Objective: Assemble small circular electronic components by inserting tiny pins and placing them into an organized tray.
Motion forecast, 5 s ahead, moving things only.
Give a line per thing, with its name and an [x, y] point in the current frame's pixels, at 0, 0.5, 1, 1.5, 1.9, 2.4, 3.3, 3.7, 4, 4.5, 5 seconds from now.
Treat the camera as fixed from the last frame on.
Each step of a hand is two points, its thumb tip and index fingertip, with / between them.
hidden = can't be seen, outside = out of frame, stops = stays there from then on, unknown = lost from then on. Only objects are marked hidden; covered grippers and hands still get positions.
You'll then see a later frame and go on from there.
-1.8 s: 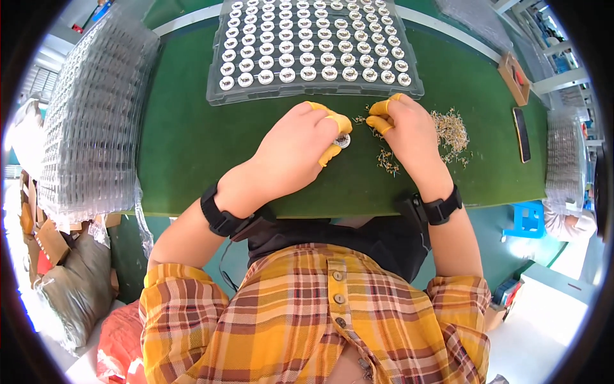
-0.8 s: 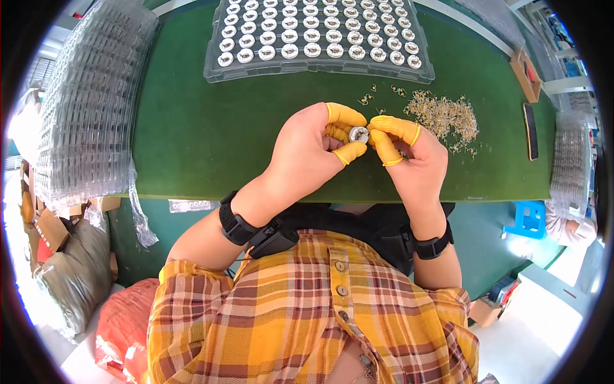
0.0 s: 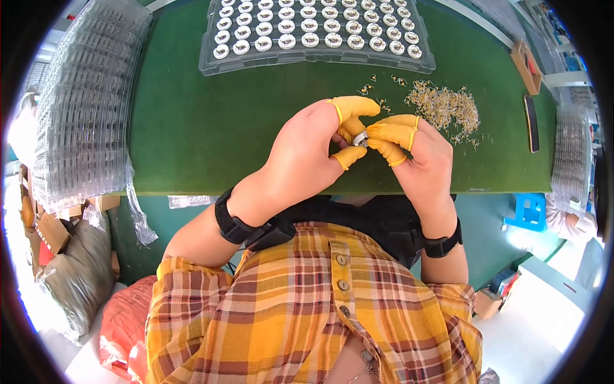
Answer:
small round white component: [361, 139] [339, 135] [346, 119] [343, 110] [348, 122] [350, 125] [350, 127] [355, 130] [355, 136] [358, 143] [351, 150]
left hand: [359, 151]/[371, 111] [336, 147]/[350, 121] [349, 133]/[351, 104] [346, 124]/[342, 94] [354, 133]/[346, 104] [352, 136]/[344, 108] [352, 138]/[346, 103] [353, 141]/[349, 103] [354, 147]/[352, 106] [351, 154]/[360, 113] [343, 158]/[357, 130]
right hand: [375, 141]/[377, 127] [391, 100]/[391, 91] [378, 85]/[381, 74] [372, 101]/[371, 86] [366, 123]/[368, 110] [366, 124]/[371, 115] [365, 135]/[367, 126] [367, 134]/[370, 120] [367, 138]/[369, 126] [372, 143]/[373, 131] [364, 152]/[366, 142]

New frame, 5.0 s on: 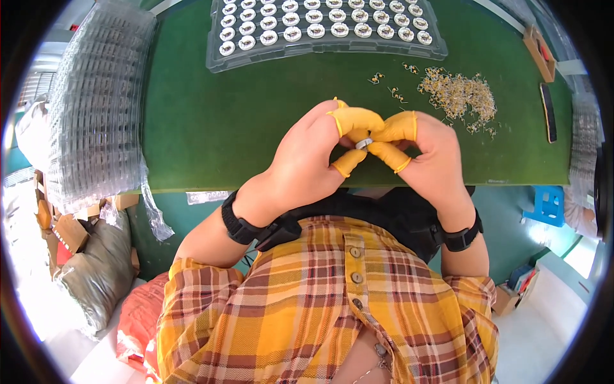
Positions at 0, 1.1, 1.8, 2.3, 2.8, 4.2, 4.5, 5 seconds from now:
small round white component: [364, 143] [347, 112] [343, 108] outside outside hidden hidden hidden
small round white component: hidden hidden hidden hidden hidden hidden outside [353, 107]
left hand: [356, 151]/[369, 122] [356, 126]/[351, 90] [349, 125]/[344, 93] [341, 1]/outside outside outside outside [356, 119]/[349, 88]
right hand: [377, 144]/[378, 134] [406, 92]/[407, 82] [394, 91]/[396, 79] [412, 70]/[416, 58] [407, 83]/[412, 69] [405, 79]/[408, 65] [408, 76]/[411, 64] [390, 107]/[392, 93]

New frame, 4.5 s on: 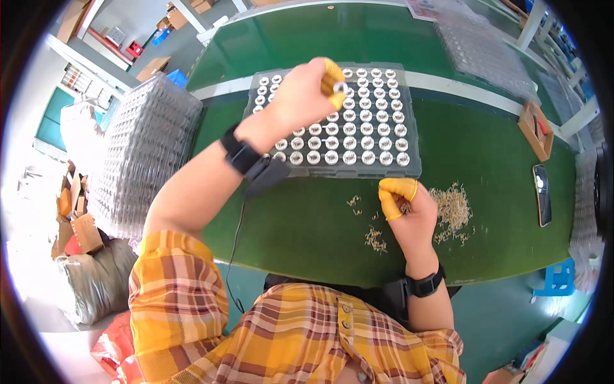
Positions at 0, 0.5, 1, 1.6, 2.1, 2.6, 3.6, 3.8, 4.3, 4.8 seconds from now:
small round white component: [341, 88] [332, 219] [335, 240] [329, 258] [308, 234] [299, 223] [336, 269] [331, 278] [320, 284] [372, 144]
left hand: [338, 98]/[335, 84] [333, 228]/[330, 204] [336, 248]/[335, 229] [327, 261]/[341, 243] [308, 244]/[311, 220] [299, 233]/[301, 209] [343, 277]/[335, 254] [339, 286]/[330, 265] [323, 285]/[321, 270] [325, 186]/[325, 157]
right hand: [381, 194]/[382, 184] [357, 223]/[357, 213] [347, 241]/[344, 232] [343, 258]/[344, 248] [376, 205]/[391, 202] [317, 218]/[320, 204] [353, 272]/[355, 269] [343, 285]/[348, 287] [332, 287]/[334, 280] [380, 142]/[387, 136]

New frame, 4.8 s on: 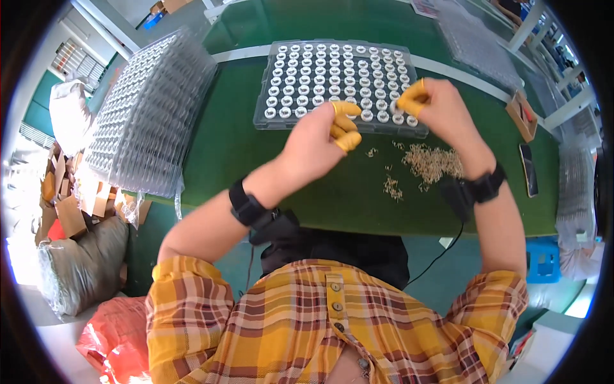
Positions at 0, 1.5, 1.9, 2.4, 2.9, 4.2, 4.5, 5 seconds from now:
small round white component: hidden hidden [331, 166] [344, 163] [352, 161] [358, 172] [358, 173] [358, 178]
left hand: [355, 138]/[356, 113] [359, 77]/[355, 70] [334, 177]/[336, 157] [348, 172]/[346, 150] [353, 171]/[351, 149] [358, 181]/[354, 160] [360, 182]/[354, 161] [358, 188]/[363, 158]
right hand: [403, 105]/[408, 102] [404, 138]/[404, 134] [385, 158]/[387, 151] [380, 161]/[377, 152] [372, 168]/[368, 155] [368, 171]/[369, 160] [368, 173]/[369, 162] [368, 180]/[367, 169]

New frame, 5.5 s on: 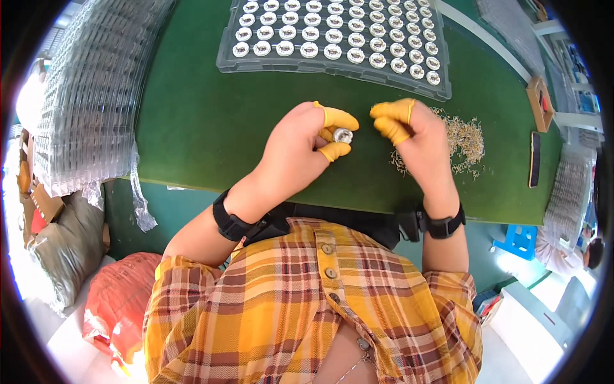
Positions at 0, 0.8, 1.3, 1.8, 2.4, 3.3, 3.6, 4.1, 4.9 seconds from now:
small round white component: [342, 136] [343, 119] [339, 119] [337, 118] [341, 122] [351, 134] [352, 139] [366, 131] outside
left hand: [342, 149]/[352, 121] [347, 129]/[350, 102] [344, 130]/[346, 105] [343, 128]/[343, 104] [342, 135]/[343, 107] [351, 145]/[350, 116] [350, 151]/[352, 121] [359, 142]/[373, 97] outside
right hand: [379, 126]/[378, 114] [389, 109]/[388, 100] [395, 112]/[396, 103] [396, 106]/[396, 96] [400, 121]/[404, 115] [369, 135]/[372, 121] [368, 143]/[368, 132] [380, 131]/[383, 119] outside

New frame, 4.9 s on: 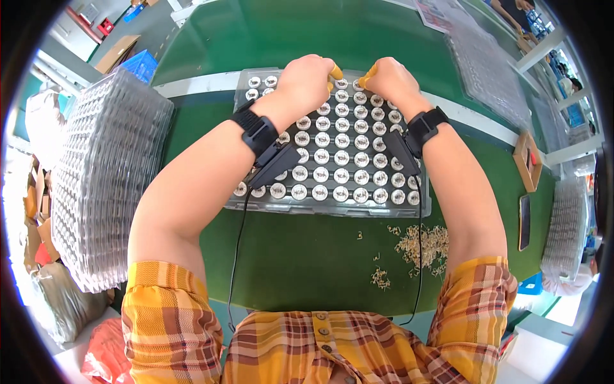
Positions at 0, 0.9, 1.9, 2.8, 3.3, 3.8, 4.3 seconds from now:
small round white component: hidden [320, 235] [339, 258] [340, 275] [319, 261] [328, 260] [331, 259]
left hand: [327, 86]/[330, 78] [318, 243]/[322, 220] [337, 267]/[337, 245] [339, 280]/[344, 254] [323, 272]/[326, 246] [333, 270]/[338, 246] [335, 268]/[333, 241]
right hand: [364, 85]/[376, 80] [376, 228]/[378, 223] [353, 260]/[354, 254] [348, 276]/[351, 268] [389, 262]/[390, 256] [387, 241]/[390, 236] [361, 257]/[360, 244]

